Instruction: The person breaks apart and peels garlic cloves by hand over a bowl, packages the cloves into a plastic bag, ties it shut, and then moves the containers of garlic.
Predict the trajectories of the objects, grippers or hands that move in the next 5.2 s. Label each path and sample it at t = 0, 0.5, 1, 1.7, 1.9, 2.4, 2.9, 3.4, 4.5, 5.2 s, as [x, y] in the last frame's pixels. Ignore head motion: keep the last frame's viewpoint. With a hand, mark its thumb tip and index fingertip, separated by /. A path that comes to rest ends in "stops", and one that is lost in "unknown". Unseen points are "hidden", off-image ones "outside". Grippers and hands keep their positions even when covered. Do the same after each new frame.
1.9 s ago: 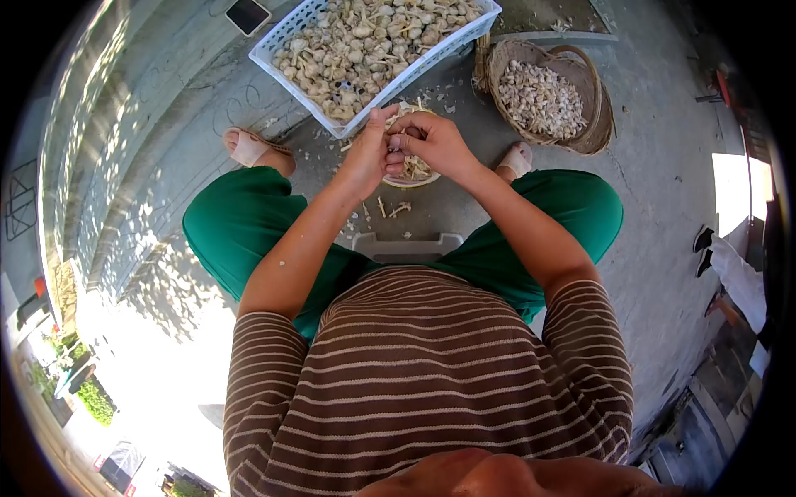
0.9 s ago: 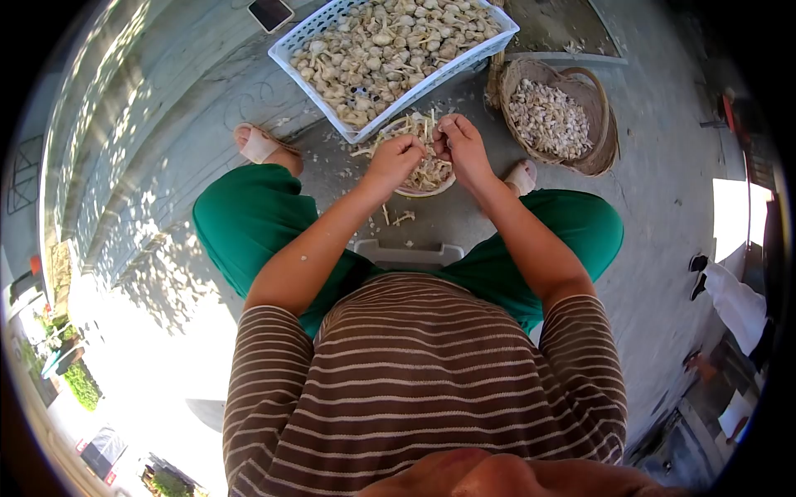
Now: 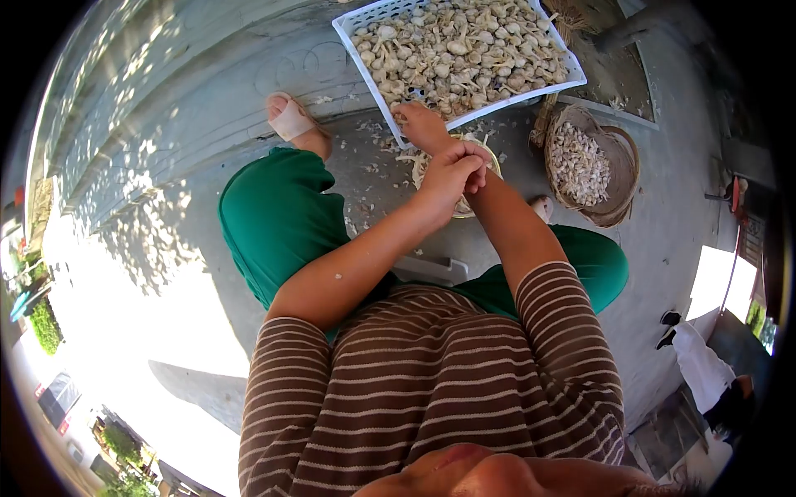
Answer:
garlic bulb: hidden [437, 105] [484, 160] [478, 185] [473, 185] [472, 186] [474, 189] [463, 182] [471, 186] [477, 178]
left hand: [479, 160]/[487, 162] [460, 150]/[468, 149] [477, 164]/[477, 151] [476, 193]/[475, 175] [469, 193]/[470, 177] [460, 179]/[467, 171] [461, 183]/[467, 175] [450, 175]/[460, 171] [466, 176]/[466, 182] [467, 175]/[469, 182]
right hand: [405, 118]/[395, 111] [434, 94]/[432, 92] [499, 158]/[496, 159] [494, 183]/[489, 185] [485, 181]/[484, 186] [484, 179]/[484, 184] [486, 185]/[481, 184] [476, 174]/[477, 163] [464, 192]/[477, 181] [481, 181]/[471, 166]

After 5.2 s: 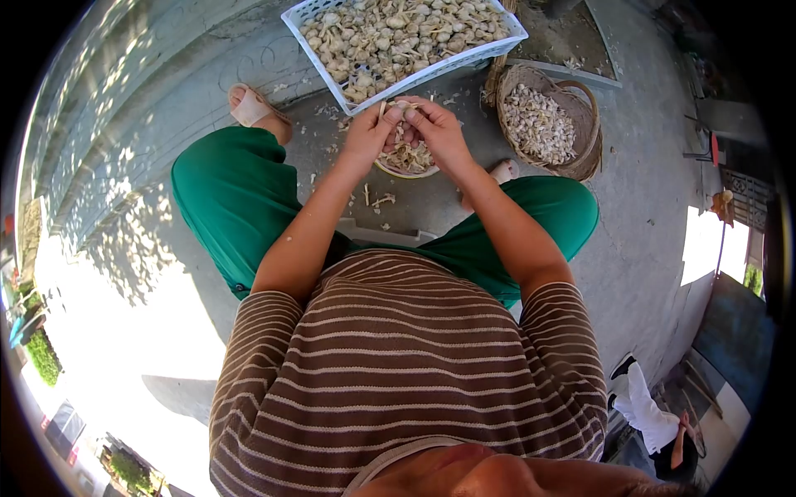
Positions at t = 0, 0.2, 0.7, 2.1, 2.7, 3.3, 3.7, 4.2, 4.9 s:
left hand: [394, 111]/[400, 120] [398, 111]/[390, 116] [394, 112]/[399, 125] [401, 114]/[403, 122] [413, 126]/[417, 114] [407, 122]/[415, 116] [404, 118]/[407, 118] [400, 118]/[405, 115] [406, 127]/[410, 125]
right hand: [408, 113]/[398, 103] [405, 116]/[395, 106] [417, 110]/[399, 105] [417, 118]/[408, 117] [513, 98]/[501, 94] [435, 107]/[432, 112] [410, 130]/[417, 126] [423, 122]/[422, 124] [516, 104]/[507, 101]

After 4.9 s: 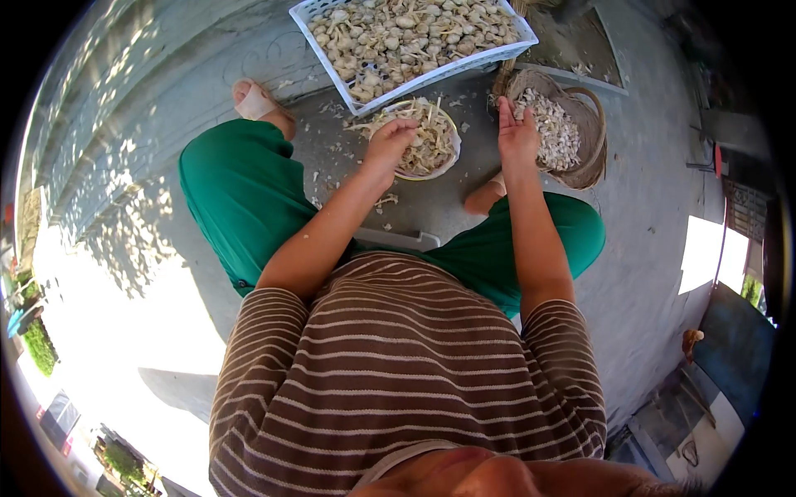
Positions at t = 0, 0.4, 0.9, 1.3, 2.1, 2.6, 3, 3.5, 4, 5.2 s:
garlic bulb: hidden hidden [357, 89] [387, 97] [431, 116] [425, 123] stops
left hand: [414, 130]/[418, 128] [393, 114]/[399, 121] [371, 110]/[371, 106] [388, 100]/[386, 89] [407, 115]/[415, 107] [429, 130]/[427, 113] [426, 133]/[423, 119] [431, 134]/[423, 113] [420, 138]/[412, 121] [425, 132]/[420, 116]
right hand: [525, 110]/[516, 107] [394, 90]/[389, 86] [357, 84]/[358, 80] [397, 84]/[397, 84] [445, 104]/[444, 108] [430, 112]/[433, 121] [431, 115]/[434, 124] [429, 115]/[432, 127] [422, 121]/[435, 134] [432, 123]/[429, 114]

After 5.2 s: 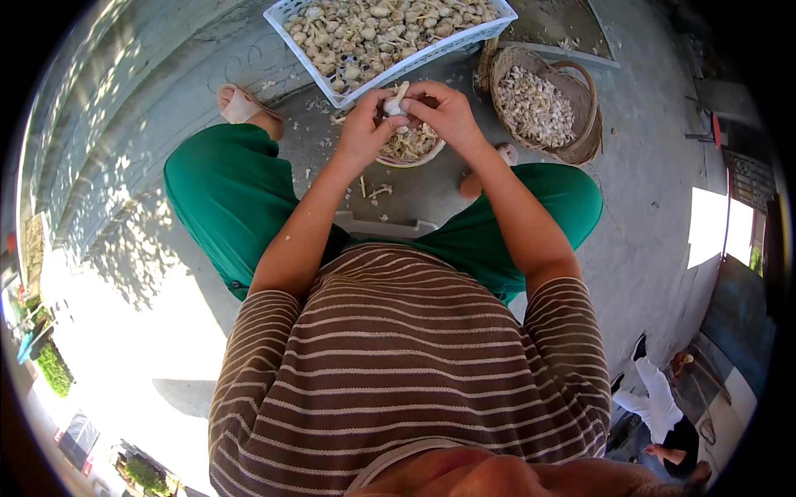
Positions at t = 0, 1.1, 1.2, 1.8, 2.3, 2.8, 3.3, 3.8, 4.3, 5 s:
garlic bulb: [394, 107] [391, 107] [389, 106] [392, 117] [390, 110] [395, 104] [377, 120] [399, 116] [404, 123] [406, 129]
left hand: [401, 116]/[395, 100] [394, 105]/[393, 98] [395, 104]/[394, 94] [392, 98]/[393, 81] [381, 94]/[386, 90] [387, 98]/[395, 91] [376, 104]/[379, 103] [402, 112]/[405, 106] [401, 119]/[406, 116] [399, 127]/[411, 116]
right hand: [407, 105]/[403, 97] [396, 113]/[398, 99] [391, 121]/[393, 99] [386, 126]/[394, 116] [385, 119]/[386, 100] [411, 103]/[402, 92] [415, 98]/[406, 86] [403, 113]/[395, 94] [412, 124]/[395, 100] [417, 130]/[395, 98]

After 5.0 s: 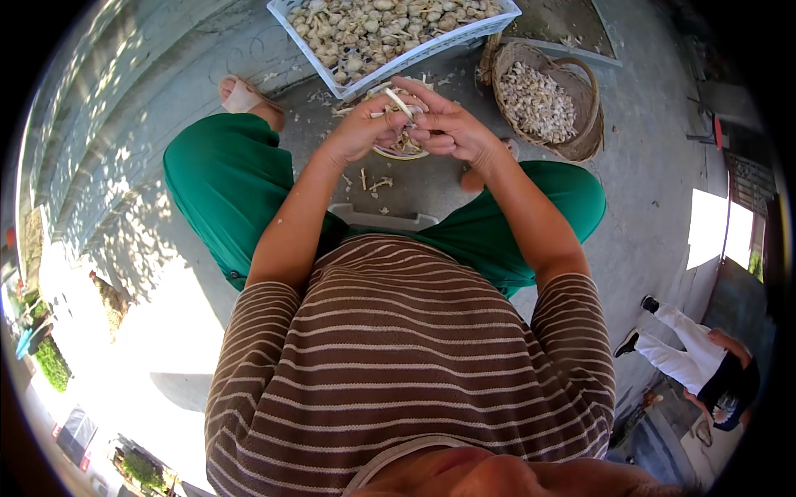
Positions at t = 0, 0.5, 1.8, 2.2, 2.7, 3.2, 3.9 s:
garlic bulb: [409, 117] [409, 118] [385, 99] [390, 99] [395, 109] [389, 104] [383, 110]
left hand: [402, 116]/[414, 105] [404, 123]/[416, 115] [382, 91]/[387, 91] [383, 93]/[382, 100] [391, 99]/[393, 107] [386, 94]/[387, 100] [381, 92]/[386, 99]
right hand: [420, 118]/[398, 87] [420, 120]/[399, 103] [422, 100]/[424, 96] [411, 102]/[410, 91] [407, 105]/[403, 103] [426, 92]/[422, 91] [440, 88]/[435, 89]

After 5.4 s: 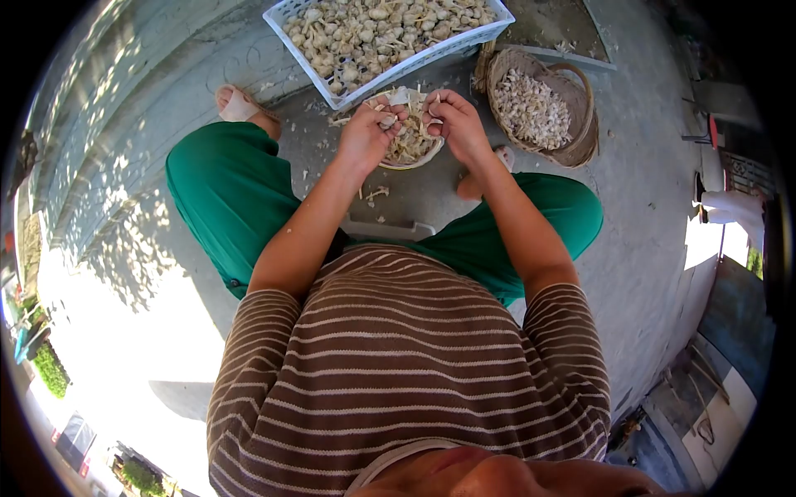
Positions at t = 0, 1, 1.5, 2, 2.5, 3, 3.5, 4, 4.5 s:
garlic bulb: [389, 119] [403, 118] [401, 119] [398, 120] [395, 122] [405, 119] [394, 110] [400, 117] [400, 116]
left hand: [385, 110]/[385, 99] [395, 116]/[395, 113] [390, 110]/[393, 114] [388, 108]/[389, 111] [382, 106]/[384, 109] [402, 114]/[399, 114] [385, 105]/[389, 105] [397, 114]/[402, 117] [388, 106]/[398, 105]
right hand: [434, 103]/[426, 99] [401, 127]/[408, 113] [406, 123]/[408, 120] [408, 120]/[398, 107] [408, 122]/[395, 99] [407, 119]/[408, 111] [422, 102]/[415, 98] [406, 115]/[408, 113] [414, 110]/[411, 114]

